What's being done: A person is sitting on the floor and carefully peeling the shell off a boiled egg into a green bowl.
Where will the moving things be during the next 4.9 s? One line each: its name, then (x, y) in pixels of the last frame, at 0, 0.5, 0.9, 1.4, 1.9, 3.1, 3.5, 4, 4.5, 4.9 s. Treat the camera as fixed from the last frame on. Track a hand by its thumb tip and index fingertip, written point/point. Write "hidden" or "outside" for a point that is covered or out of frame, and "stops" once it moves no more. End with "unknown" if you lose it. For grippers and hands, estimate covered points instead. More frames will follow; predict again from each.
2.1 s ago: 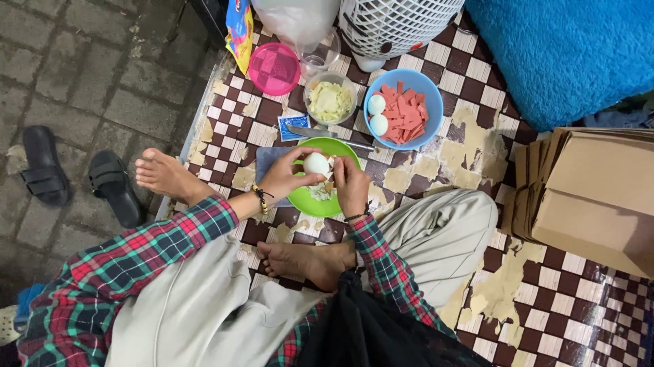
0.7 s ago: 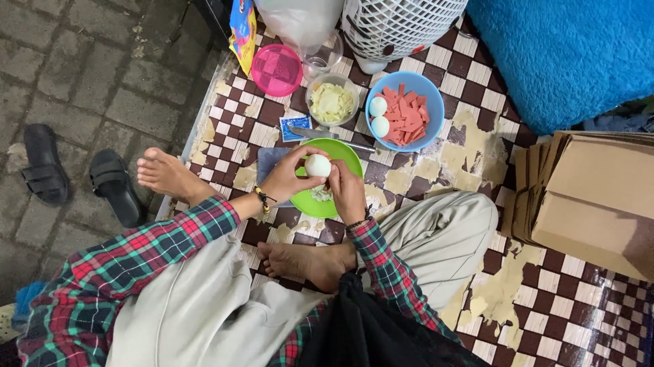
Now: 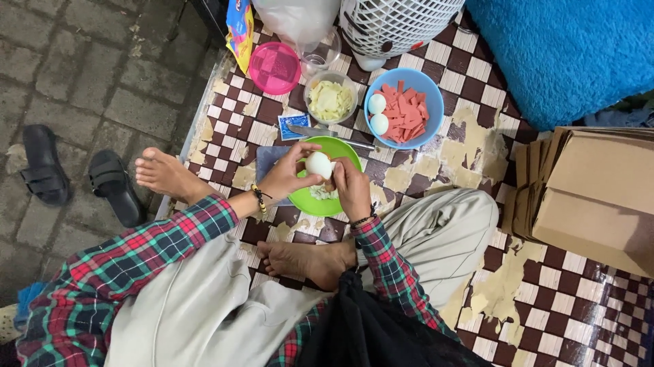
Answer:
boiled egg: (319, 164) (315, 164) (313, 163) (310, 161) (317, 168) (312, 157) (308, 154) (296, 146) (304, 155) (314, 164)
left hand: (320, 178)/(318, 143) (324, 179)/(319, 149) (322, 176)/(319, 147) (320, 174)/(313, 142) (324, 183)/(320, 152) (322, 175)/(315, 140) (316, 161)/(309, 132) (308, 151)/(302, 128) (320, 170)/(311, 139) (326, 178)/(324, 152)
right hand: (340, 165)/(330, 166) (336, 164)/(330, 164) (341, 164)/(338, 162) (332, 175)/(330, 169) (331, 163)/(327, 158) (358, 154)/(345, 165) (364, 153)/(350, 166) (377, 156)/(363, 165) (329, 170)/(331, 154) (323, 166)/(327, 160)

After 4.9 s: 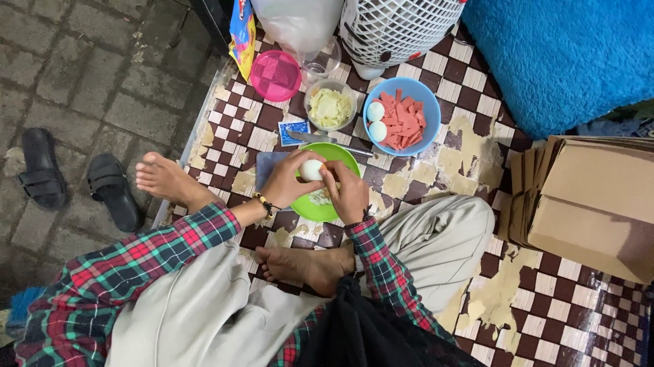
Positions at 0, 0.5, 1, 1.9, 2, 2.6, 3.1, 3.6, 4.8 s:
right hand: (322, 172)/(325, 166) (340, 163)/(335, 165) (326, 181)/(334, 181) (329, 174)/(330, 170) (333, 171)/(330, 171) (335, 168)/(328, 169) (344, 165)/(337, 171) (330, 188)/(331, 177) (335, 169)/(330, 167)

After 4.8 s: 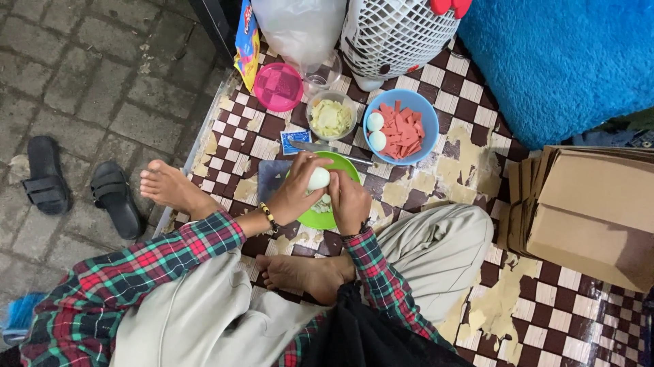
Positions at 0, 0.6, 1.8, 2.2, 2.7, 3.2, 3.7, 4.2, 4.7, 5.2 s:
left hand: (323, 186)/(331, 160) (330, 183)/(329, 154) (330, 188)/(329, 161) (331, 188)/(327, 161) (330, 183)/(327, 159) (325, 182)/(327, 160) (326, 183)/(327, 161) (327, 181)/(320, 153) (330, 186)/(330, 156) (329, 180)/(326, 151)
right hand: (336, 175)/(331, 174) (333, 181)/(335, 173) (338, 170)/(332, 167) (339, 169)/(332, 166) (338, 169)/(328, 166) (335, 172)/(327, 166) (338, 171)/(328, 167) (341, 171)/(333, 167) (338, 169)/(331, 166) (346, 165)/(337, 163)

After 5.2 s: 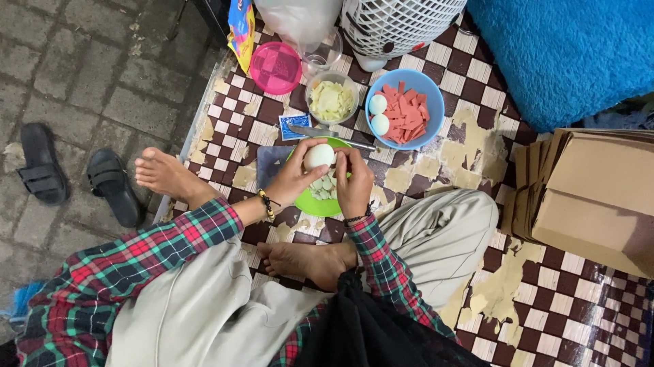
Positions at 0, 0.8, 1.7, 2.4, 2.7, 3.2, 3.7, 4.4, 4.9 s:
boiled egg: (320, 157) (320, 161) (320, 160) (318, 166) (319, 167) (317, 163) (308, 171) (312, 186) (320, 188)
left hand: (329, 168)/(325, 138) (329, 171)/(328, 140) (328, 171)/(325, 142) (330, 180)/(328, 150) (329, 180)/(328, 154) (323, 170)/(320, 142) (314, 180)/(316, 158) (313, 195)/(320, 179) (323, 173)/(322, 171)
right hand: (345, 153)/(336, 150) (329, 158)/(330, 151) (344, 155)/(338, 154) (334, 160)/(329, 155) (336, 160)/(330, 156) (351, 157)/(342, 155) (334, 189)/(334, 186) (339, 189)/(332, 183) (323, 197)/(321, 170)

